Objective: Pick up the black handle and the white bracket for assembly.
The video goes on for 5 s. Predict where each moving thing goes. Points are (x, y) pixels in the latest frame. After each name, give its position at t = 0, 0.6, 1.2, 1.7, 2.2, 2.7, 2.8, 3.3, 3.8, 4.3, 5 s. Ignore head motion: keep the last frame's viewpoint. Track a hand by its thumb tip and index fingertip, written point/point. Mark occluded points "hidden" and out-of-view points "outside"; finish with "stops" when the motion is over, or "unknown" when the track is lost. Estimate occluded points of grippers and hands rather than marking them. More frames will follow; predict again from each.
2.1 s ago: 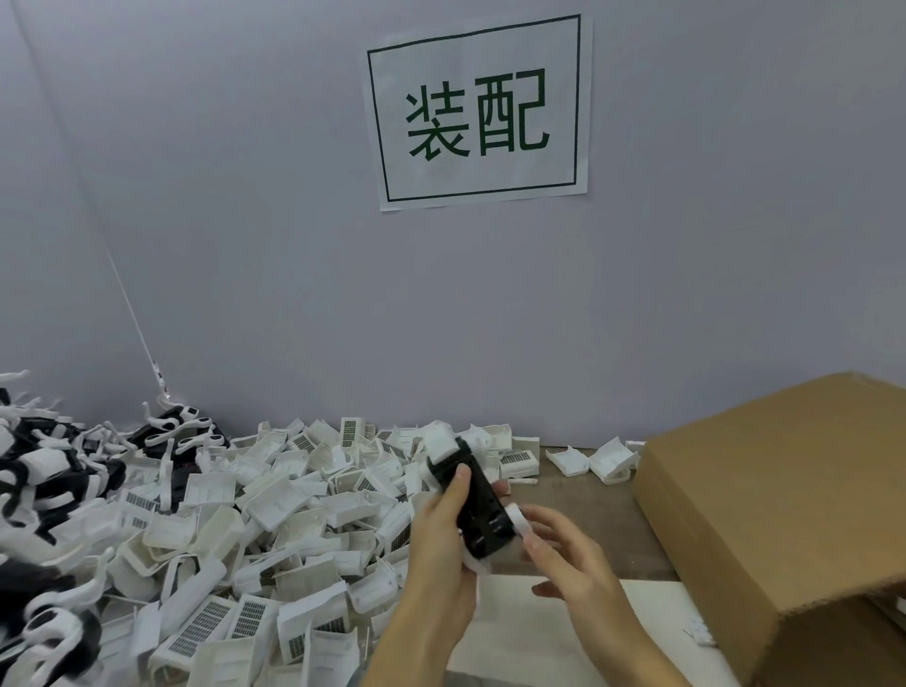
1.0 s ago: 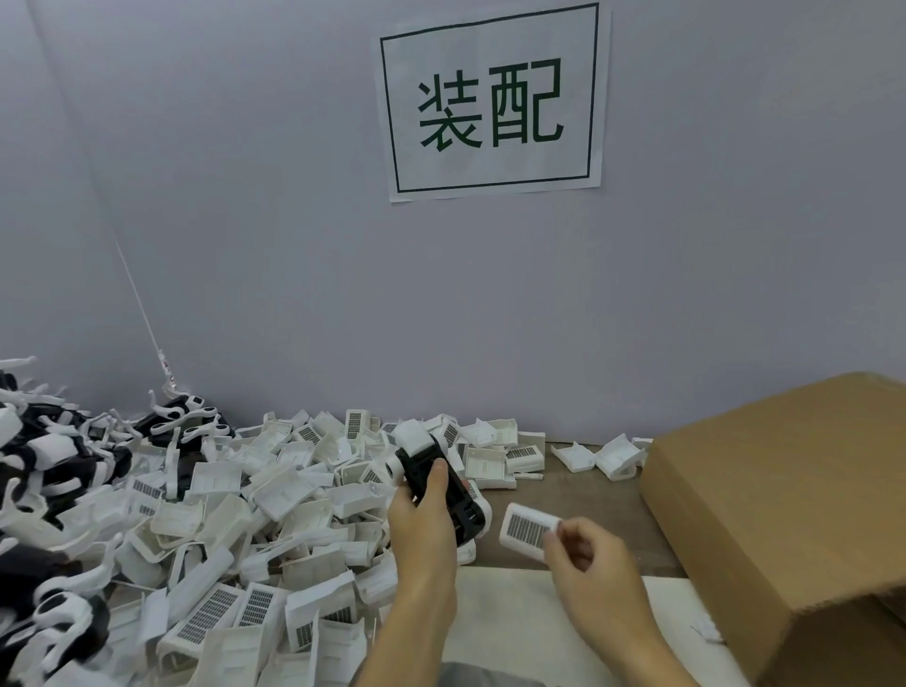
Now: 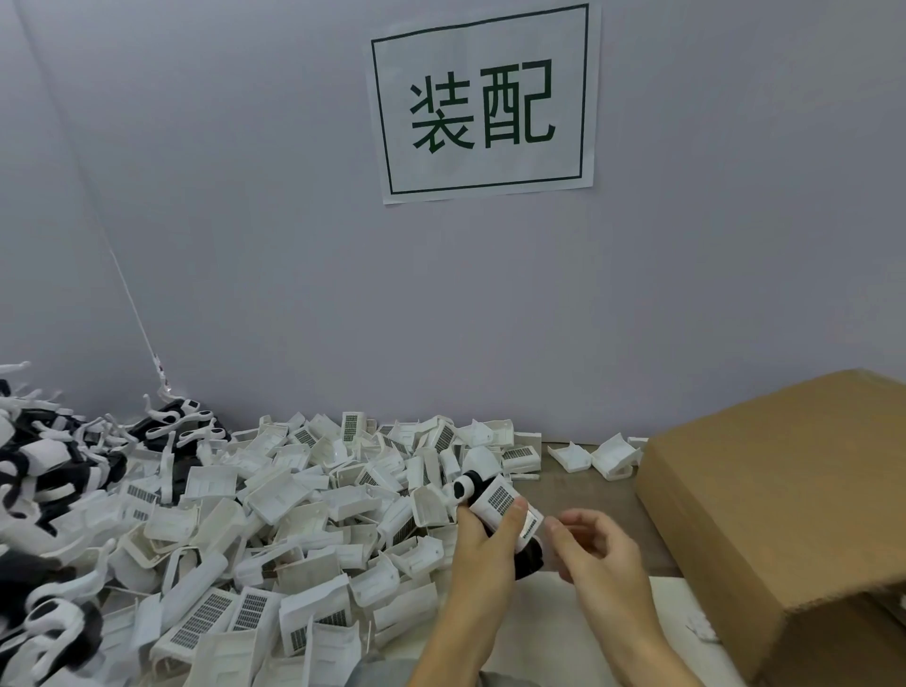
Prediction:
black handle with white legs: (501, 521) (520, 525) (518, 527) (516, 525) (507, 530) (546, 539) (547, 537) (546, 540) (546, 530) (544, 527) (559, 504)
white bracket with grid: (505, 511) (580, 495) (527, 525) (521, 527) (512, 519) (546, 540) (547, 539) (545, 540) (545, 527) (544, 519) (563, 487)
left hand: (523, 504)/(512, 496) (536, 505)/(531, 490) (531, 505)/(528, 486) (528, 507)/(529, 495) (500, 491)/(521, 500) (540, 504)/(559, 518) (538, 506)/(559, 522) (535, 505)/(556, 529) (530, 512)/(557, 517) (543, 521)/(556, 508) (468, 478)/(492, 501)
right hand: (545, 526)/(548, 518) (559, 504)/(576, 480) (506, 545)/(513, 520) (506, 550)/(508, 529) (514, 534)/(516, 506) (552, 503)/(525, 515) (550, 504)/(529, 507) (550, 509)/(529, 518) (545, 517)/(532, 510) (551, 519)/(532, 513) (587, 500)/(574, 497)

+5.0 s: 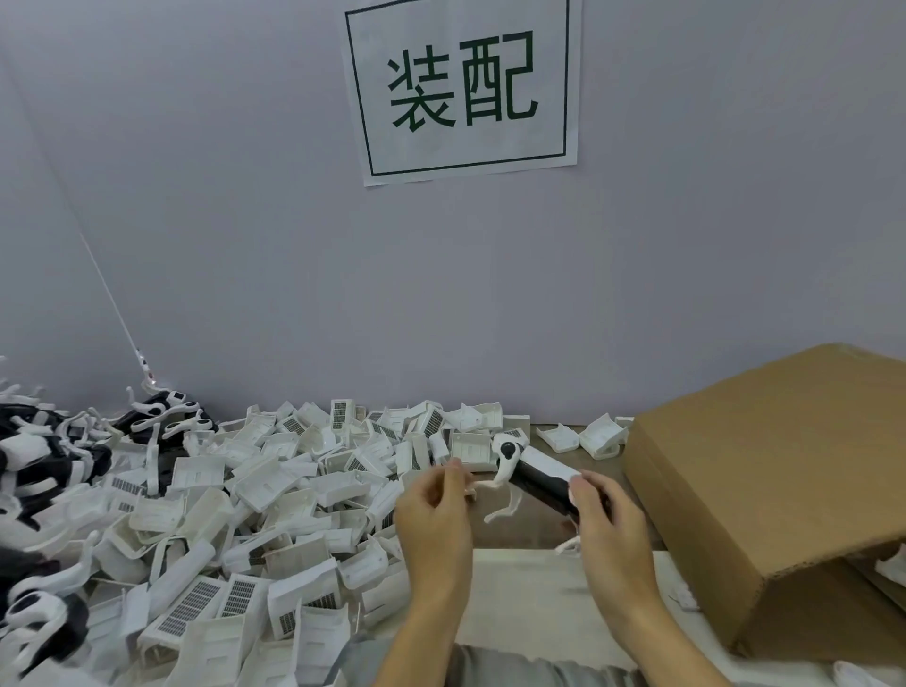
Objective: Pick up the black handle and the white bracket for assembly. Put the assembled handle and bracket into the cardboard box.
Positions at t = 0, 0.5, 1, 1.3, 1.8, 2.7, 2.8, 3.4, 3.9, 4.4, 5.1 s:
black handle with white legs: (545, 483) (539, 488) (524, 494) (519, 506) (555, 501) hidden hidden hidden hidden hidden hidden
white bracket with grid: (549, 466) (556, 472) (517, 482) (517, 498) hidden hidden hidden hidden hidden hidden hidden
black handle with white legs: (161, 462) (161, 462) (161, 462) (161, 462) (161, 462) (161, 462) (161, 462) (163, 464) (185, 392) (387, 448) (490, 484)
left hand: (455, 460)/(478, 482) (502, 449)/(511, 427) (471, 463)/(491, 456) (469, 468)/(481, 451) (520, 466)/(534, 460) (503, 562)/(509, 562) (429, 495)/(436, 500) (148, 471)/(165, 448) (147, 369)/(175, 373) (331, 446)/(340, 422) (454, 470)/(421, 469)
right hand: (572, 478)/(560, 476) (576, 472)/(528, 478) (546, 496)/(536, 471) (529, 523)/(522, 493) (552, 521)/(549, 521) (618, 416)/(601, 407) (542, 506)/(522, 496) (524, 567)/(505, 561) (524, 551)/(496, 539) (512, 537)/(483, 535) (473, 517)/(498, 482)

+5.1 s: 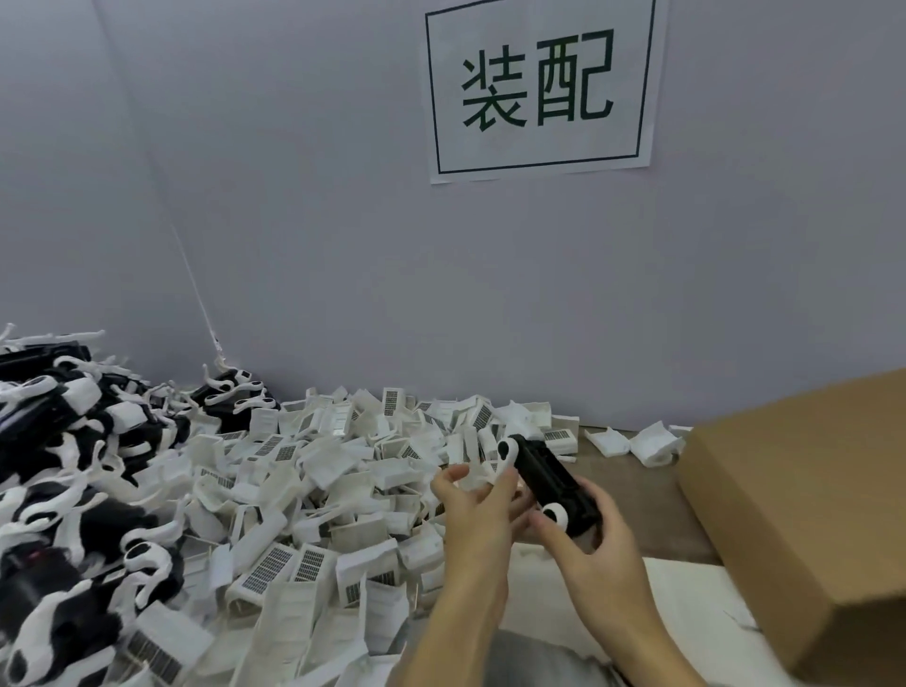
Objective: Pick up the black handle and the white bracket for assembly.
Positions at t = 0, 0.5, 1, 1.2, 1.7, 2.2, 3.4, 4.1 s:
black handle with white legs: (549, 484) (531, 482) (548, 496) (544, 496) (567, 508) (584, 511) (515, 495) (512, 495)
left hand: (512, 467)/(479, 464) (532, 478)/(541, 464) (548, 491)/(561, 475) (546, 501)/(560, 486) (552, 526)/(577, 510) (574, 536)/(602, 511) (488, 471)/(512, 471) (487, 471)/(519, 473)
right hand: (531, 514)/(557, 483) (503, 541)/(525, 483) (521, 546)/(530, 536) (522, 554)/(521, 531) (549, 504)/(572, 469) (560, 486)/(586, 471) (592, 483)/(559, 480) (517, 529)/(506, 531)

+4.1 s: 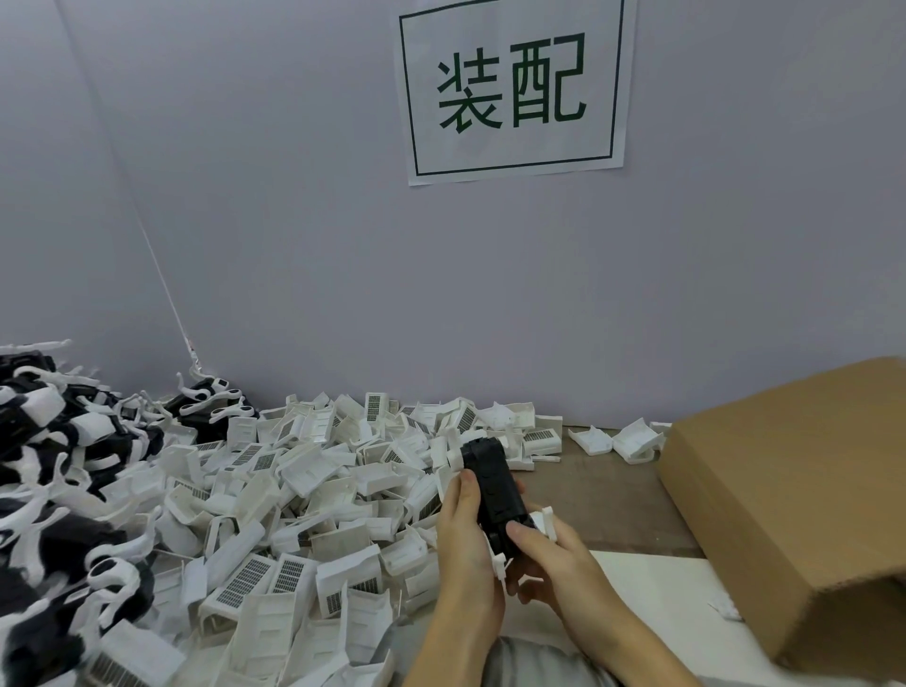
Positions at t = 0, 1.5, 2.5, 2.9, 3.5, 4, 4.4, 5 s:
black handle with white legs: (495, 494) (498, 497) (498, 499) (491, 499) (506, 496) (554, 494) (519, 499) (403, 461)
left hand: (470, 471)/(502, 473) (471, 474)/(499, 475) (474, 476)/(501, 476) (467, 482)/(501, 489) (505, 468)/(511, 485) (519, 484)/(537, 502) (497, 461)/(536, 477) (368, 449)/(394, 435)
right hand: (501, 529)/(490, 531) (512, 545)/(488, 523) (512, 546)/(500, 544) (509, 535)/(493, 510) (530, 505)/(512, 480) (549, 489)/(534, 487) (554, 487)/(522, 477) (485, 555)/(482, 515)

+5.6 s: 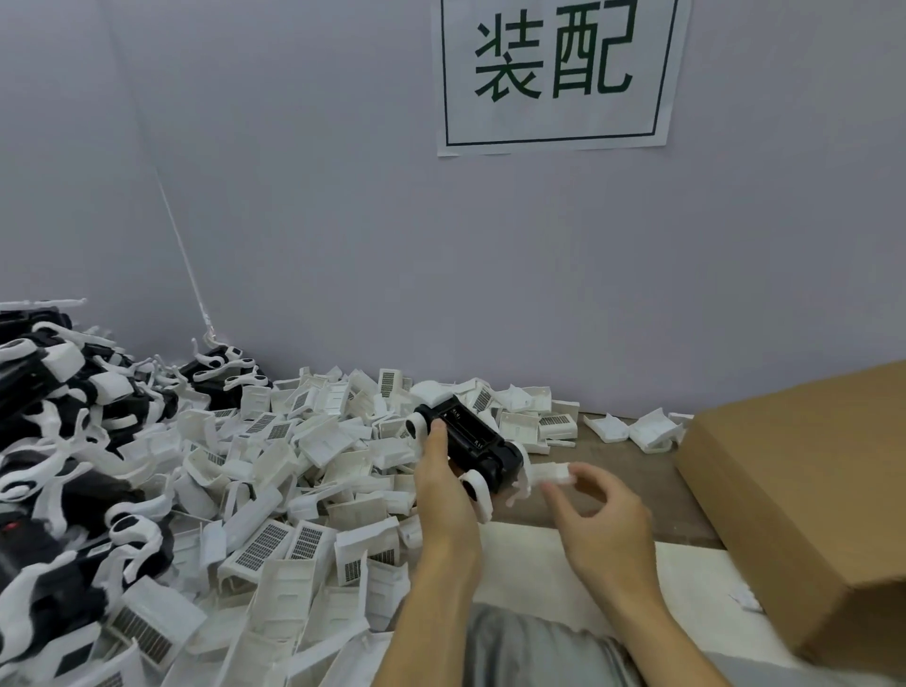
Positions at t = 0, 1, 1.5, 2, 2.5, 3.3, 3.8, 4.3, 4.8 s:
black handle with white legs: (470, 445) (541, 489) (533, 487) (524, 491) (545, 497) (562, 510) (563, 502) stops
white bracket with grid: (549, 475) (557, 469) (547, 475) (527, 477) (548, 495) (564, 505) stops
left hand: (440, 418)/(454, 407) (521, 447)/(565, 463) (508, 440)/(573, 455) (536, 454)/(550, 450) (545, 466)/(557, 467) (543, 466)/(577, 491) (547, 458)/(576, 490) (551, 466)/(574, 501) (559, 465)/(579, 508)
right hand: (545, 481)/(564, 465) (544, 456)/(559, 423) (531, 466)/(539, 436) (527, 473)/(523, 444) (558, 452)/(532, 481) (583, 474)/(560, 498) (585, 471)/(546, 491) (576, 466)/(543, 490) (584, 474)/(545, 491)

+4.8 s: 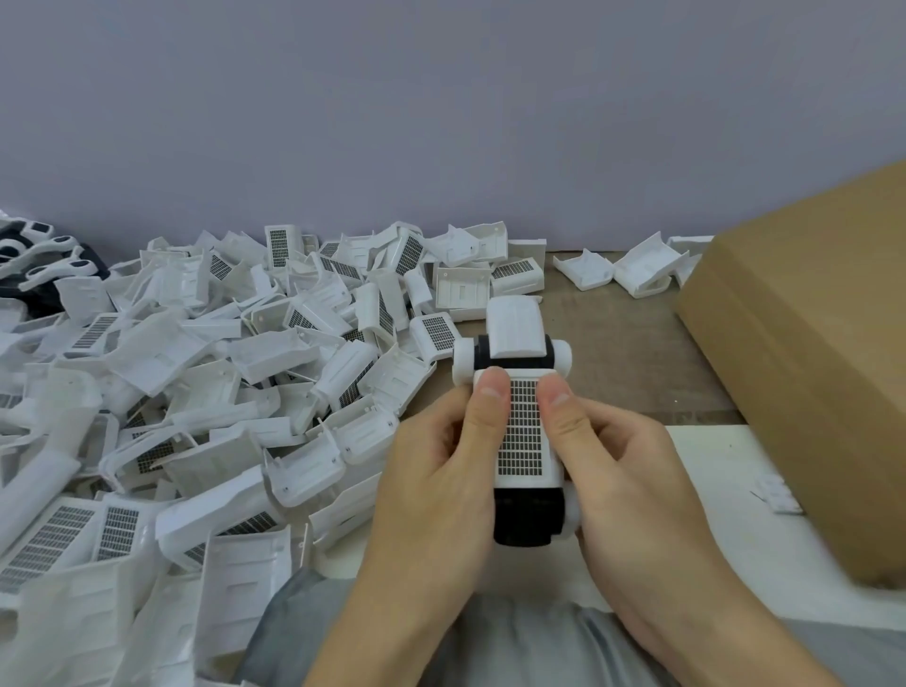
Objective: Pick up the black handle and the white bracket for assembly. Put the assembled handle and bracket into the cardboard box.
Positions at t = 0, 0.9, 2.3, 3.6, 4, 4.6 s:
black handle with white legs: (521, 429) (485, 377) outside hidden hidden hidden
white bracket with grid: (522, 428) (494, 369) hidden hidden hidden hidden
left hand: (503, 369)/(544, 424) (521, 396)/(489, 392) (519, 406)/(562, 422) unknown
right hand: (550, 379)/(485, 407) (486, 428)/(497, 347) outside (572, 455)/(530, 451) stops

